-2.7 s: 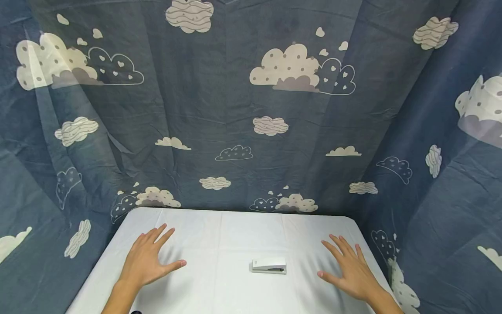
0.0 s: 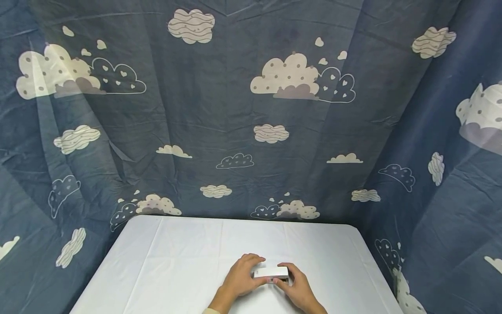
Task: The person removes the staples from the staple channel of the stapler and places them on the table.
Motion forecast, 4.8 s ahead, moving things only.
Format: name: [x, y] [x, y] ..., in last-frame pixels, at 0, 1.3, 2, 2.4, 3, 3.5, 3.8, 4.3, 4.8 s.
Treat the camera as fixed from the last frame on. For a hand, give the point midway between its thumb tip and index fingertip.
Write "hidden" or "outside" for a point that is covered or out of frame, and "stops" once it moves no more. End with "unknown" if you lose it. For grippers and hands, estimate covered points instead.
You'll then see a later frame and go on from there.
left hand: [275, 266] [286, 267] [282, 262] [279, 261] [271, 261] [264, 262] [259, 261] [252, 263] [248, 265]

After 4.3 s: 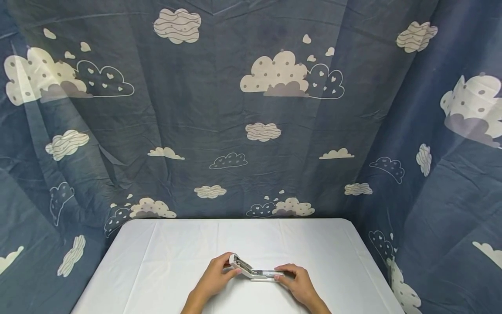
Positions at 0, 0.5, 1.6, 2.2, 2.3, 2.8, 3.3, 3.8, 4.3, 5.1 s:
white stapler: [256, 275] [258, 269] [258, 269] [260, 271] [261, 272] [265, 273] stops
left hand: [248, 263] [244, 264] [252, 252] [267, 262] [268, 265] [271, 270] [272, 269] [273, 268] stops

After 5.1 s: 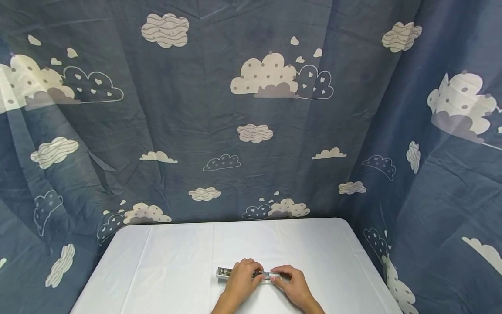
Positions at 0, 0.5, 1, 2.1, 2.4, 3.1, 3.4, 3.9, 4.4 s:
white stapler: [264, 280] [262, 279] [259, 279] [252, 277] stops
silver strip of staples: [266, 274] [264, 273] [259, 271] [243, 259] [235, 257] [217, 256] [212, 259] [207, 265] [207, 271]
left hand: [270, 272] [268, 271] [264, 269] [248, 257] [241, 255] [223, 254] [217, 256] [213, 262] [213, 267]

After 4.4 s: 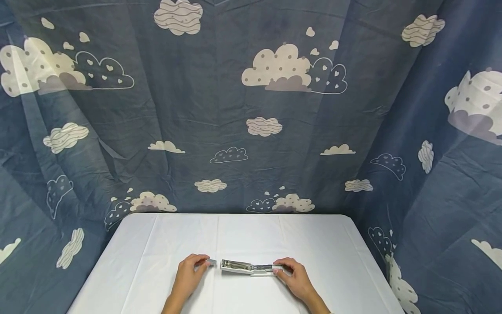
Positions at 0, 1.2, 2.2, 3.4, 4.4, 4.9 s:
left hand: [218, 258] [216, 266] [215, 261] [232, 248] [267, 255] [277, 265]

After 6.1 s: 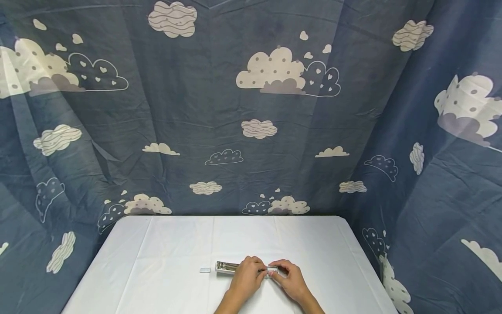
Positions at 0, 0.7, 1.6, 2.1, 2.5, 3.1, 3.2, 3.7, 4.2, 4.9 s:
white stapler: [235, 269] [234, 271] [234, 271] [233, 270] [231, 270] [259, 276] [258, 275] [253, 273] stops
silver strip of staples: [272, 269] [273, 272] [273, 271] [272, 270] [269, 268] [262, 266] [261, 265] [255, 262] [243, 257] [221, 251]
left hand: [274, 270] [276, 271] [278, 267] [278, 267] [274, 264] [267, 263] [266, 263] [260, 259] [248, 254] [226, 250]

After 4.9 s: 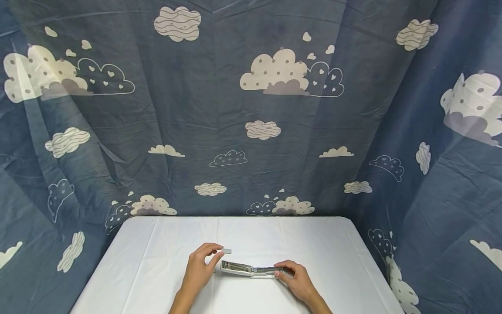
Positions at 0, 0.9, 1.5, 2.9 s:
silver strip of staples: [227, 250] [200, 259] [198, 264] [196, 269]
left hand: [231, 249] [206, 257] [204, 261] [202, 267]

